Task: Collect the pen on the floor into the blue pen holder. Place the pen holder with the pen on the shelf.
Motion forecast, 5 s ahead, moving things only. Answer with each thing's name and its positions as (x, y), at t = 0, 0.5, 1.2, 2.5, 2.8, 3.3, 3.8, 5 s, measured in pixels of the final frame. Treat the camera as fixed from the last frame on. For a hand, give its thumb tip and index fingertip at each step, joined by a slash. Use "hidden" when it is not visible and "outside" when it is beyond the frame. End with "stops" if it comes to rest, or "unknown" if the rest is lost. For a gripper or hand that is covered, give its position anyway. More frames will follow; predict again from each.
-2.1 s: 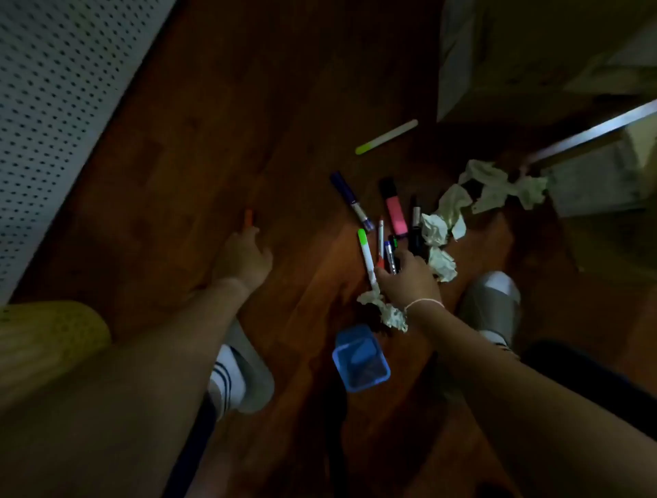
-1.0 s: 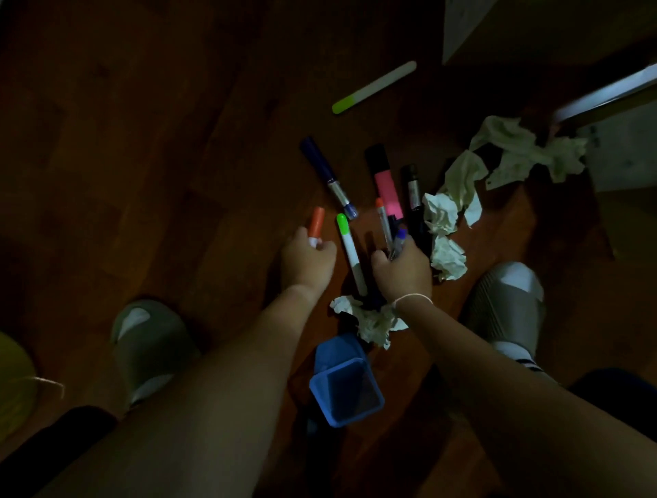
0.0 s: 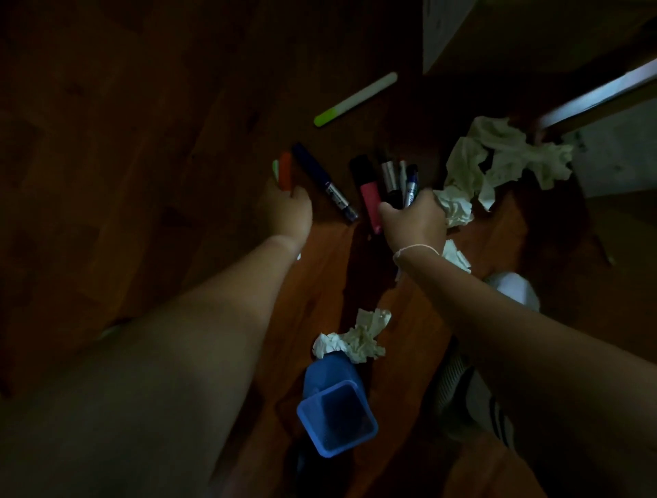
orange-capped marker: (285, 179) (326, 166) (352, 100) (295, 468) (307, 442) (320, 430) (332, 422) hidden
white highlighter with green cap: (276, 173) (317, 157) (353, 86) hidden hidden hidden hidden hidden
dark blue marker: (324, 183) (325, 142) (364, 78) outside (293, 478) (314, 475) hidden hidden
white highlighter with yellow cap: (356, 100) (356, 100) (374, 86) (311, 480) (316, 464) hidden hidden hidden
pink highlighter with black cap: (369, 195) (364, 188) (379, 192) (359, 486) hidden hidden hidden hidden
black marker: (390, 179) (368, 186) (385, 194) (364, 468) (355, 457) hidden hidden hidden
bunch of thin pens: (409, 188) (388, 188) (397, 194) (377, 453) (369, 455) (368, 470) (348, 466) hidden
blue pen holder: (337, 407) (337, 407) (337, 407) (337, 407) (337, 407) (337, 407) (338, 420) hidden
left hand: (295, 185)/(286, 178) (339, 170)/(321, 172) (352, 109)/(337, 74) (311, 479)/(304, 487) (320, 467)/(312, 455) (333, 461)/(327, 437) (335, 420)/(309, 408) unknown
right hand: (386, 201)/(407, 200) (369, 202)/(387, 206) (376, 208)/(394, 215) outside/(356, 467) (337, 489)/(358, 447) (333, 481)/(351, 448) (367, 461)/(371, 476) unknown

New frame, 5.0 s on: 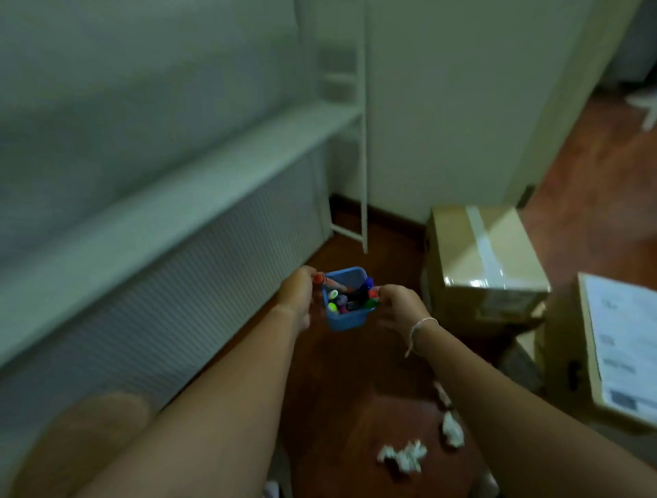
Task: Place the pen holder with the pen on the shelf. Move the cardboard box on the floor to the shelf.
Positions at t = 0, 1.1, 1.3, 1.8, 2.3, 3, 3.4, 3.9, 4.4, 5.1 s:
orange-capped marker: (328, 282) outside outside outside hidden hidden hidden hidden hidden hidden
bunch of thin pens: (361, 294) outside outside outside outside stops
blue pen holder: (347, 301) outside outside outside outside stops
cardboard box with large SPX label: (606, 349) (606, 349) (606, 349) (606, 349) (606, 349) (606, 349) (606, 349) (606, 349) (577, 352) (538, 367)
left hand: (318, 277)/(327, 281) outside outside outside outside outside (471, 104)/(460, 128) outside outside (626, 347)/(586, 344)
right hand: (376, 296)/(366, 295) outside outside outside outside (96, 218)/(157, 176) outside outside outside outside

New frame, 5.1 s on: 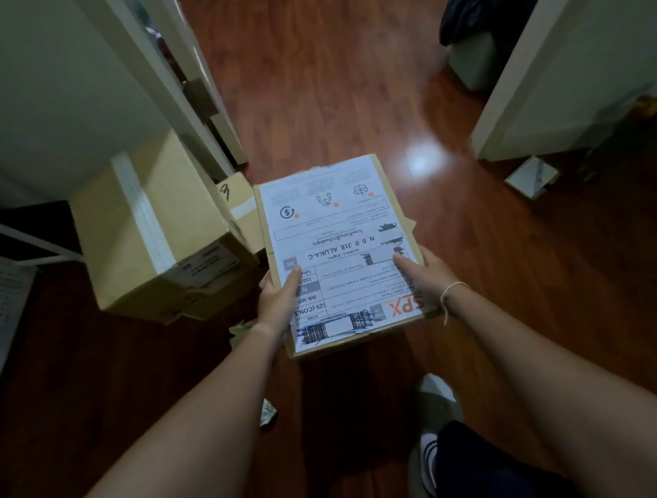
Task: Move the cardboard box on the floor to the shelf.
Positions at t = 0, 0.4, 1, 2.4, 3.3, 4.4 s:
cardboard box with large SPX label: (341, 255) (311, 211) hidden hidden hidden hidden
left hand: (301, 265)/(292, 267) (234, 223)/(241, 223) unknown
right hand: (394, 256)/(396, 249) (395, 205)/(391, 182) unknown

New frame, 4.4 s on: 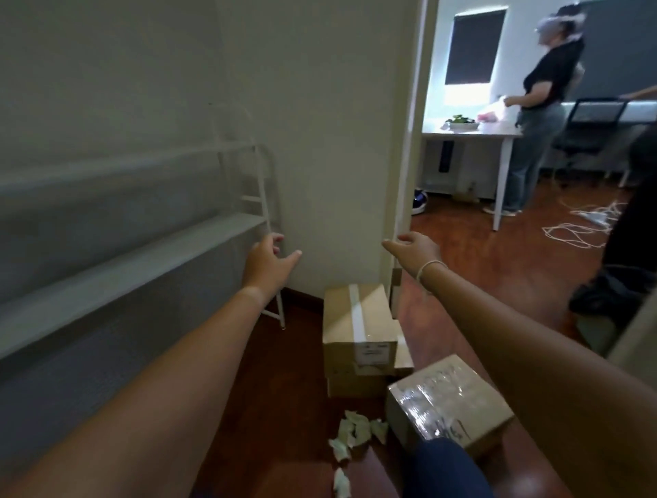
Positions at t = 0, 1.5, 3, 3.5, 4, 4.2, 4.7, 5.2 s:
cardboard box with white tape and torn label: (358, 329) (358, 318) (56, 69) outside outside outside outside outside
left hand: (299, 248)/(283, 236) (340, 333)/(323, 337) outside outside outside outside outside (178, 193)/(166, 142)
right hand: (382, 239)/(397, 237) (381, 331)/(389, 334) (168, 124)/(168, 113) outside outside outside outside (259, 178)/(269, 148)

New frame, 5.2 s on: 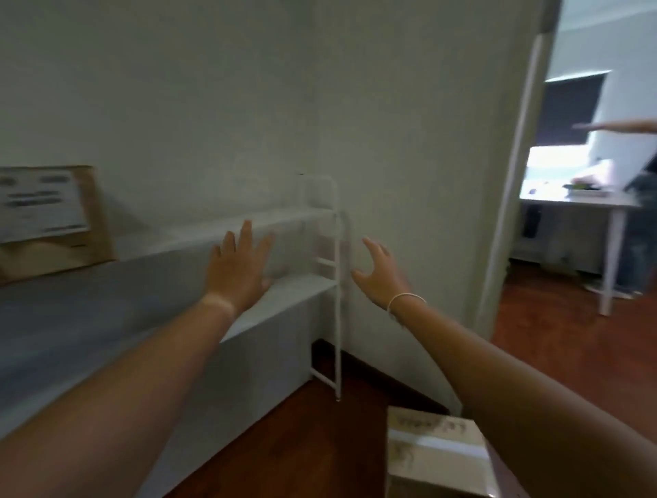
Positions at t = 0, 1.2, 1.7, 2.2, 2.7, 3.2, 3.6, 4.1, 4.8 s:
cardboard box with handwriting and clear tape: outside outside outside outside (624, 433) (448, 256) (273, 208) (200, 214) (182, 205)
left hand: (273, 278)/(270, 229) (551, 487)/(543, 444) outside outside (590, 388)/(562, 380) (403, 223)/(398, 218) (208, 179)/(203, 165) (138, 161)/(131, 145) (148, 170)/(122, 167)
right hand: (352, 269)/(365, 237) outside outside outside outside (502, 258)/(500, 255) (329, 192)/(318, 197) (266, 157)/(251, 173) (186, 201)/(220, 173)

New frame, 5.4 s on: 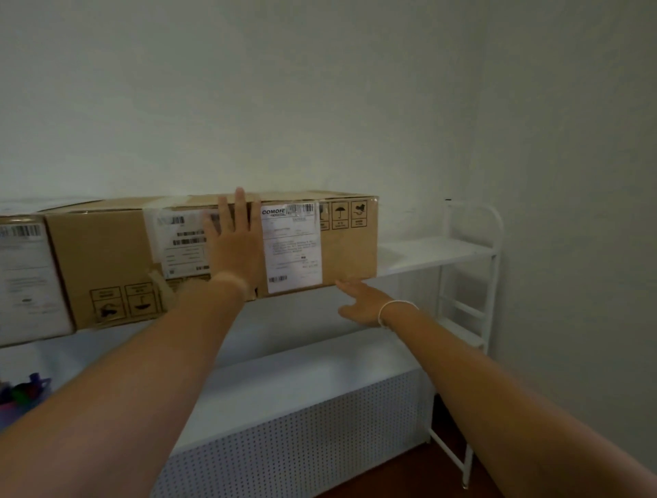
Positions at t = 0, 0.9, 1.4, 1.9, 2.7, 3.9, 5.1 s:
cardboard box with handwriting and white tape: outside outside outside outside outside (626, 312) (452, 236)
left hand: (263, 241)/(251, 194) outside/(589, 488) outside outside outside (595, 313)/(568, 280) (448, 274)/(436, 250)
right hand: (338, 308)/(338, 278) outside outside outside outside outside (491, 250)/(481, 233)

